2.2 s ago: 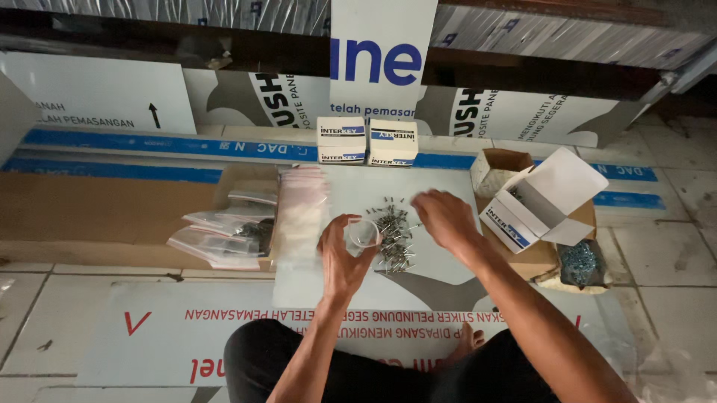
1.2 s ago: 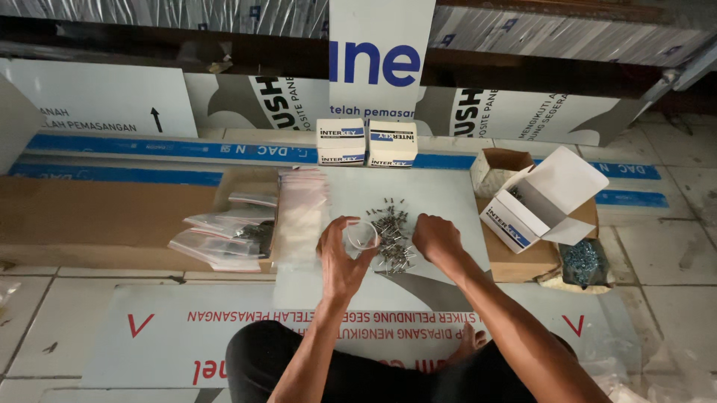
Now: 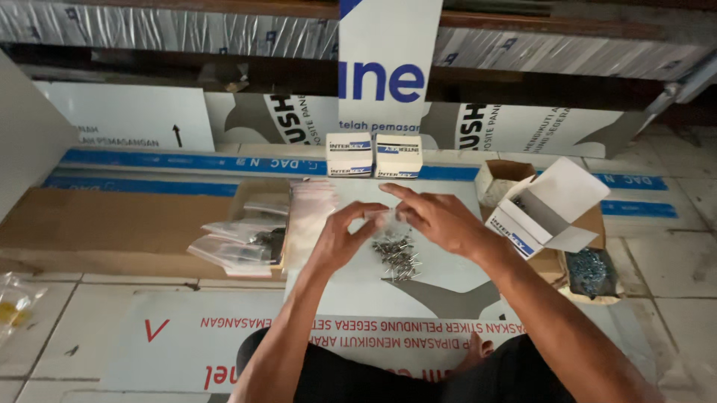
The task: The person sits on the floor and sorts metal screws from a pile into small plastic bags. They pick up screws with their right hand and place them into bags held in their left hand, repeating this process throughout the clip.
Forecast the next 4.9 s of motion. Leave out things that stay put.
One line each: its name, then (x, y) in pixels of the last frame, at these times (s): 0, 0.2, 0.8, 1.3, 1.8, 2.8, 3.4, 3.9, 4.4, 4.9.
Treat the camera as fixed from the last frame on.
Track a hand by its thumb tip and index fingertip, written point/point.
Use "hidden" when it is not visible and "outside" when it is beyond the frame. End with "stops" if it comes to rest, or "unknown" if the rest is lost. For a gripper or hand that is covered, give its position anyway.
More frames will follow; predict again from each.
small clear zip bag: (391, 227) (405, 219) (428, 218) (434, 212) (416, 216) (320, 210) (269, 200) (269, 201) (283, 210) (283, 210)
left hand: (385, 219)/(387, 204) (396, 196)/(402, 192) (403, 199)/(409, 203) (415, 228)/(414, 221) (409, 243)/(391, 219) (358, 204)/(362, 214) (272, 207)/(273, 197) (281, 218)/(280, 212) (287, 189)/(289, 196) (313, 205)/(310, 197)
right hand: (402, 215)/(381, 187) (413, 200)/(409, 193) (431, 200)/(415, 207) (427, 197)/(416, 206) (406, 240)/(406, 236) (411, 267)/(413, 230) (497, 285)/(485, 271) (491, 289)/(479, 274) (482, 293)/(475, 276) (479, 290)/(471, 279)

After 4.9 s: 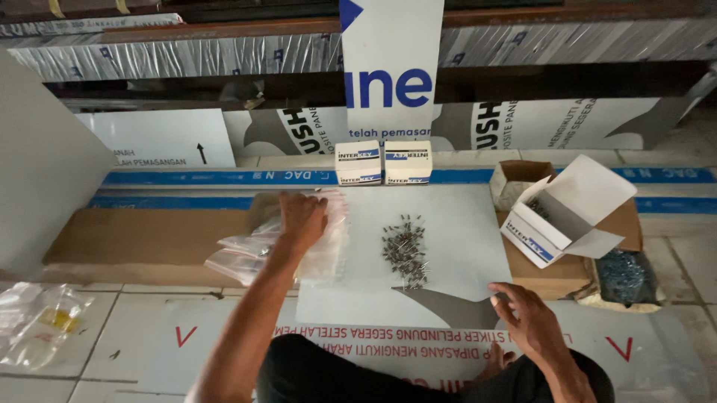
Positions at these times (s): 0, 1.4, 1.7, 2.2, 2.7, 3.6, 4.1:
small clear zip bag: (324, 233) (328, 229) (325, 226) (334, 212) (405, 266) (402, 248) (400, 253)
left hand: (324, 216)/(321, 209) (327, 212)/(326, 214) (323, 217)/(324, 225) (322, 218)/(326, 211) (400, 262)/(399, 260) (386, 246)/(387, 247) (415, 278)/(396, 236)
right hand: (493, 299)/(486, 287) (494, 303)/(487, 287) (494, 303)/(487, 287) (494, 301)/(486, 288) (418, 267)/(405, 258) (414, 242)/(412, 238) (412, 249)/(411, 228)

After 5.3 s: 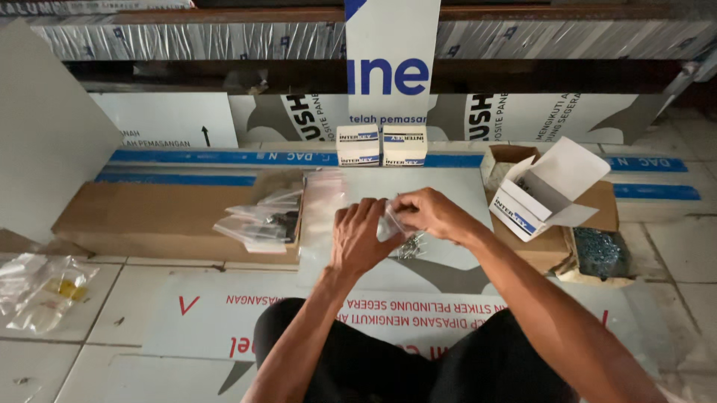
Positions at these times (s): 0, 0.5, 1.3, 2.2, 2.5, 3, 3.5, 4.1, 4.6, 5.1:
small clear zip bag: (391, 222) (385, 217) (364, 206) (377, 215) (370, 215) (375, 219) (384, 222) (374, 216) (377, 218) (383, 222)
left hand: (403, 237)/(387, 206) (404, 234)/(382, 196) (380, 217)/(361, 185) (393, 228)/(379, 193) (389, 223)/(371, 192) (393, 229)/(377, 198) (399, 237)/(384, 204) (395, 222)/(378, 203) (400, 226)/(380, 200) (400, 234)/(384, 204)
right hand: (394, 224)/(387, 222) (384, 215)/(382, 210) (397, 187)/(394, 184) (415, 206)/(411, 205) (423, 211)/(420, 208) (430, 214)/(427, 216) (391, 207)/(388, 199) (430, 213)/(427, 215) (422, 207)/(423, 205) (389, 215)/(390, 215)

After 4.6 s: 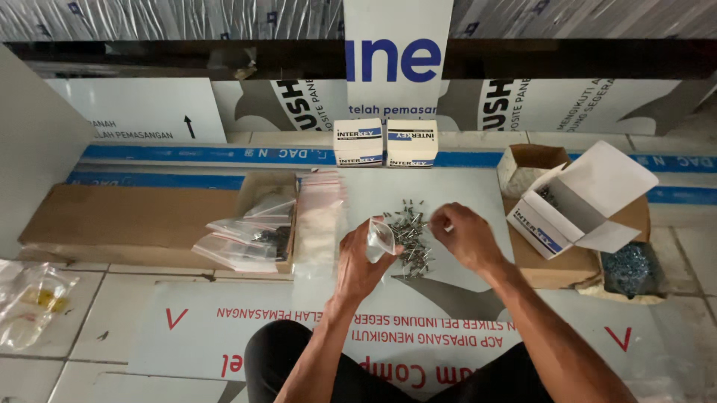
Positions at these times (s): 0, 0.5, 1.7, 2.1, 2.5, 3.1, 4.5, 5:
small clear zip bag: (380, 240) (387, 242) (374, 230) (372, 226) (384, 228) (368, 219) (372, 226) (376, 228)
left hand: (407, 250)/(383, 218) (406, 257)/(387, 222) (394, 237)/(375, 207) (392, 237)/(371, 203) (399, 243)/(384, 203) (388, 229)/(371, 191) (388, 235)/(374, 196) (390, 237)/(379, 196)
right hand: (431, 227)/(433, 223) (394, 243)/(395, 240) (461, 198)/(458, 188) (445, 235)/(449, 234) (403, 221)/(406, 219) (433, 255)/(423, 244) (428, 230)/(424, 223) (433, 218)/(431, 213)

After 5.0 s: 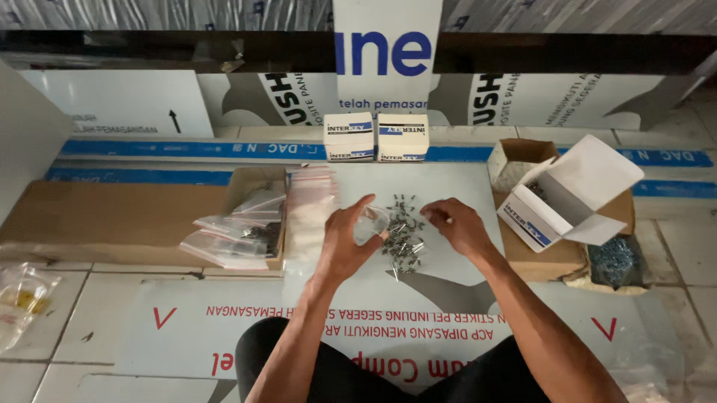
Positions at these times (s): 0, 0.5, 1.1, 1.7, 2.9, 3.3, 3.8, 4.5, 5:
right hand: (427, 215)/(426, 211) (417, 193)/(413, 186) (434, 229)/(433, 229) (396, 211)/(397, 207) (422, 229)/(418, 224) (426, 224)/(426, 223) (390, 210)/(393, 205) (433, 233)/(429, 231) (390, 202)/(388, 198)

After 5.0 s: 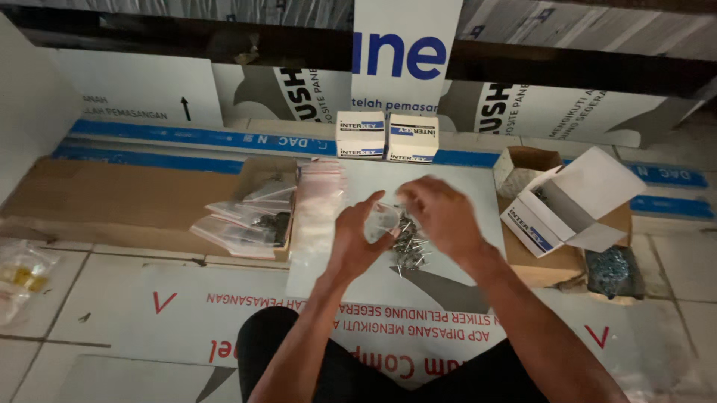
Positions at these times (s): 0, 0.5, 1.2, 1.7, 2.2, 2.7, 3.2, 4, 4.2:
small clear zip bag: (381, 222) (377, 222) (376, 219) (362, 220) (366, 220) (378, 220) (373, 218) (369, 217) (368, 215)
left hand: (397, 232)/(384, 191) (393, 233)/(380, 190) (386, 235)/(374, 188) (377, 231)/(361, 188) (380, 229)/(364, 188) (389, 236)/(379, 190) (382, 234)/(370, 188) (381, 230)/(365, 185) (382, 226)/(365, 185)
right hand: (401, 198)/(399, 193) (433, 233)/(434, 233) (397, 193)/(394, 189) (412, 246)/(407, 235) (426, 224)/(425, 218) (417, 192)/(413, 197) (382, 202)/(385, 201) (424, 198)/(424, 197) (425, 230)/(425, 217)

